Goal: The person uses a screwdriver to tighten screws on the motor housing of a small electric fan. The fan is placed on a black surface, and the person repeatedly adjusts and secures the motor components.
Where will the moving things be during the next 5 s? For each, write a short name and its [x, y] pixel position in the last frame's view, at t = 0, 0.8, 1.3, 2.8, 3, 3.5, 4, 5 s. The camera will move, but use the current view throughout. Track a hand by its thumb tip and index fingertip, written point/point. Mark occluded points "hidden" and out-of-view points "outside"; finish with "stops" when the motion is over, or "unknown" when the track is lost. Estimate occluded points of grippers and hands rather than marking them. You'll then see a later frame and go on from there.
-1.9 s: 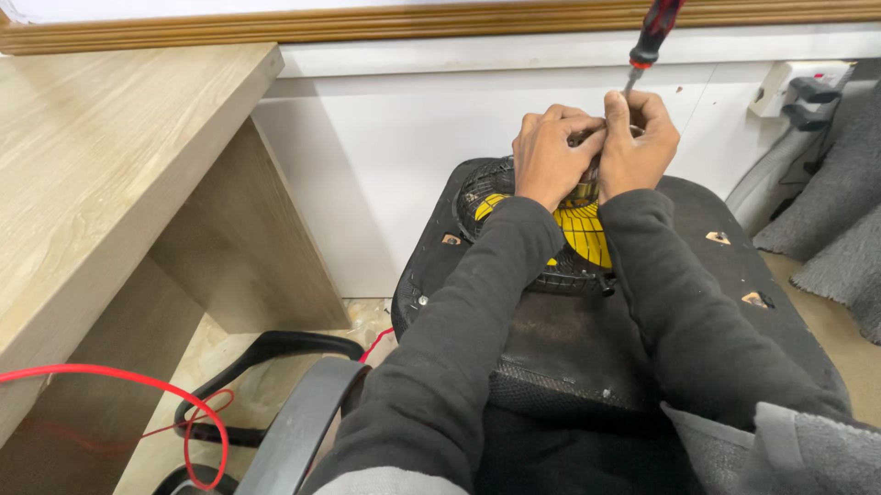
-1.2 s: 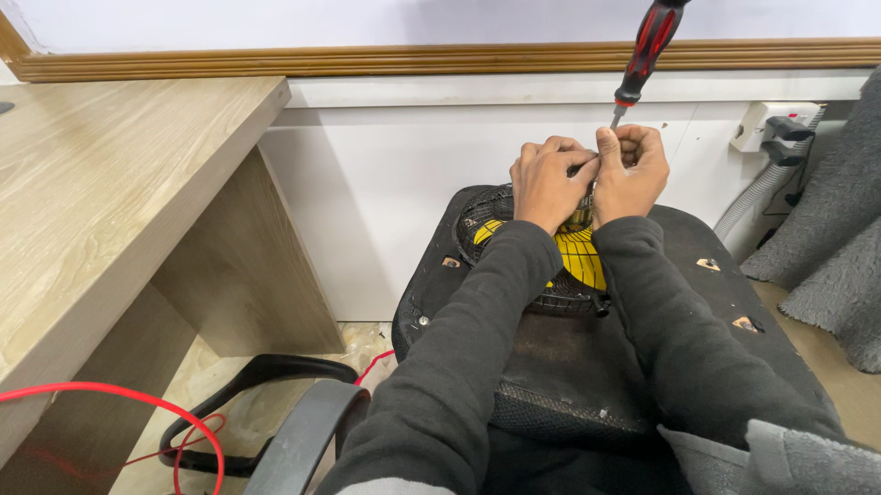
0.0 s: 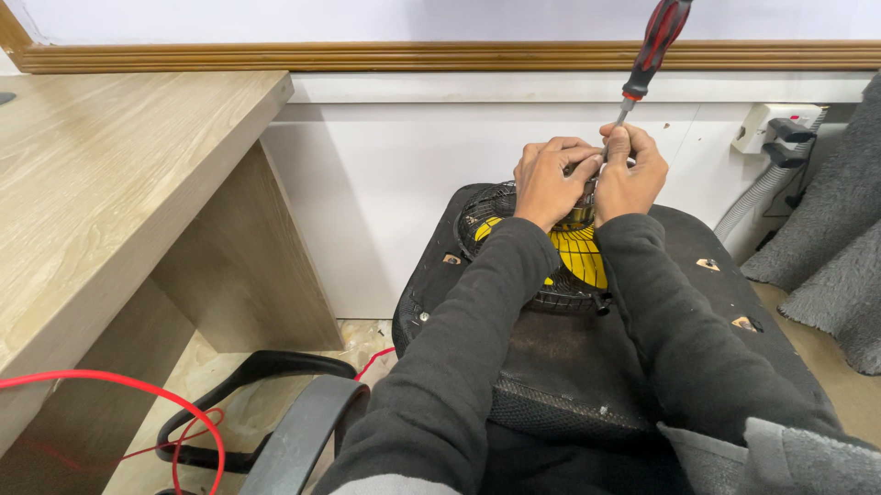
red and black screwdriver: [633, 92] [635, 94] [643, 99] [628, 93] [630, 94] [643, 95] [692, 121] [680, 121]
left hand: [600, 162]/[600, 156] [602, 161]/[597, 154] [601, 166]/[597, 158] [601, 166]/[598, 158] [601, 167]/[594, 158] [601, 172]/[598, 162] [605, 173]/[607, 164] [505, 181]/[505, 178]
right hand: [618, 127]/[606, 130] [613, 128]/[603, 131] [616, 133]/[614, 133] [611, 135]/[604, 134] [607, 140]/[614, 133] [618, 136]/[615, 133] [651, 147]/[641, 142] [662, 156]/[648, 157]

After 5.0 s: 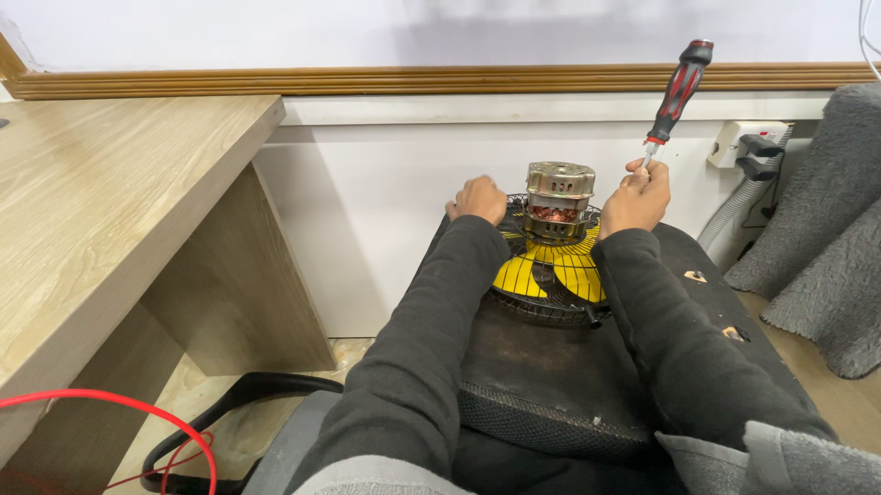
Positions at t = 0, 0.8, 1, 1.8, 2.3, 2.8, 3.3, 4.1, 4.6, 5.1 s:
red and black screwdriver: [658, 136] [649, 140] [635, 145] [660, 163] [665, 157] [666, 162] [668, 162] [695, 146] [662, 142] [663, 142]
left hand: [494, 195]/[494, 192] [506, 193]/[486, 199] [524, 161]/[519, 177] [566, 165]/[562, 161] [571, 172]/[540, 162] [573, 178]/[550, 163] [599, 193]/[602, 194] [583, 182]/[590, 181] [596, 194]/[599, 184] [600, 196]/[603, 187]
right hand: [643, 169]/[630, 171] [651, 170]/[639, 177] [642, 172]/[629, 181] [640, 192]/[632, 198] [646, 180]/[640, 186] [640, 182]/[632, 187] [642, 182]/[631, 186] [643, 166]/[639, 170] [622, 170]/[620, 172] [624, 169]/[612, 181]

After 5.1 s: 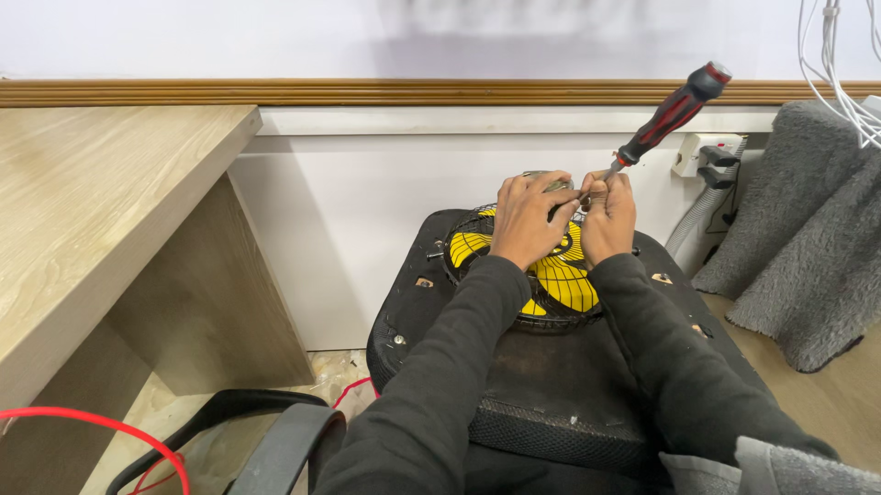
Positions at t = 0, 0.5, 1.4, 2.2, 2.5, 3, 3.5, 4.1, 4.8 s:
red and black screwdriver: [632, 153] [648, 164] [629, 152] [639, 158] [627, 150] [633, 153] [606, 147] [617, 149] [624, 152]
right hand: [597, 179]/[585, 190] [605, 183]/[596, 184] [589, 177]/[587, 172] [594, 182]/[604, 186] [593, 180]/[583, 179] stops

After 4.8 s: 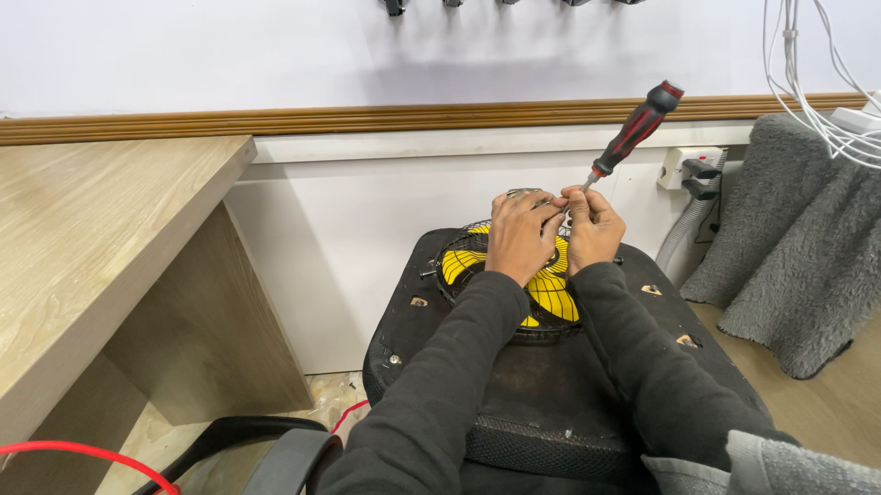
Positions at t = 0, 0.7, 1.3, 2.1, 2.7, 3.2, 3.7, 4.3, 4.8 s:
red and black screwdriver: [604, 165] [584, 161] [596, 166] [638, 176] [639, 177] [640, 189] [616, 170] [589, 168] [661, 154]
left hand: [559, 217]/[560, 210] [561, 216]/[554, 210] [558, 214]/[557, 207] [557, 223]/[547, 171] [554, 218]/[545, 186] [553, 211]/[545, 189] [555, 216]/[553, 201] [557, 217]/[549, 209] [559, 225]/[544, 201]
right hand: [574, 191]/[565, 190] [561, 196]/[564, 192] [569, 193]/[559, 193] [595, 197]/[586, 197] [594, 196]/[588, 197] [594, 200]/[589, 202] [573, 194]/[573, 194] [562, 195]/[560, 194] [619, 169]/[605, 182]

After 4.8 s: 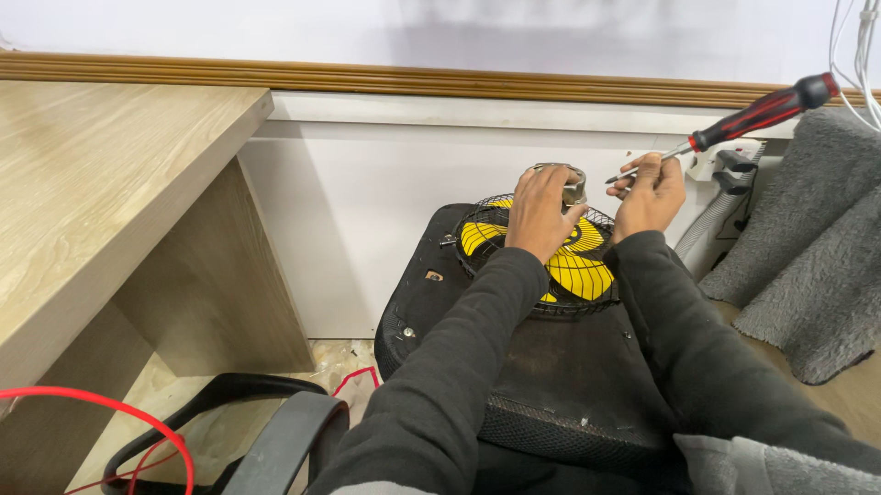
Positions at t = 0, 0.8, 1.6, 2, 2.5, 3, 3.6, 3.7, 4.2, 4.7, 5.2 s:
red and black screwdriver: [702, 140] [676, 142] [652, 120] [631, 98] [641, 118] [659, 110] [654, 108] [652, 108] [640, 101] [638, 100] [612, 95]
left hand: [584, 208]/[572, 181] [595, 192]/[576, 182] [565, 165]/[566, 156] [588, 167]/[589, 165] [590, 164]/[588, 169] [585, 175]/[578, 171] [576, 170]/[579, 167] [578, 171]/[580, 165] [584, 172]/[583, 166] stops
right hand: [654, 153]/[637, 166] [626, 145]/[619, 149] [612, 141]/[603, 146] [601, 137]/[597, 142] [605, 139]/[600, 144] [621, 141]/[618, 134] [617, 139]/[616, 134] [616, 139]/[615, 133] [609, 139]/[607, 133] [601, 143]/[600, 136] [600, 144]/[586, 130]

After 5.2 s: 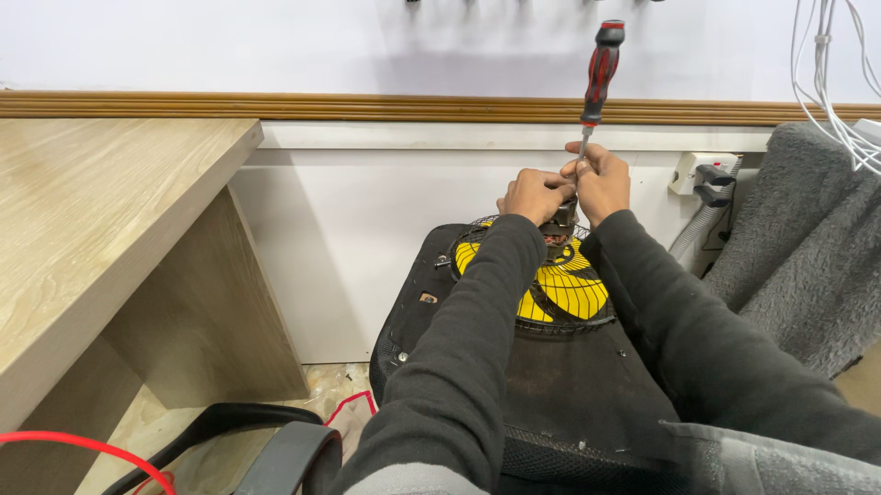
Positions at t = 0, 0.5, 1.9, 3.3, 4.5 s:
red and black screwdriver: [591, 117] [614, 121] [608, 115] [610, 140] [583, 150]
left hand: [575, 189]/[569, 186] [578, 190]/[573, 186] [576, 192]/[569, 185] [567, 169]/[559, 186] [538, 165]/[541, 187]
right hand: [582, 163]/[569, 150] [589, 160]/[578, 151] [585, 163]/[582, 158] [564, 166]/[561, 168] [566, 183]/[559, 180]

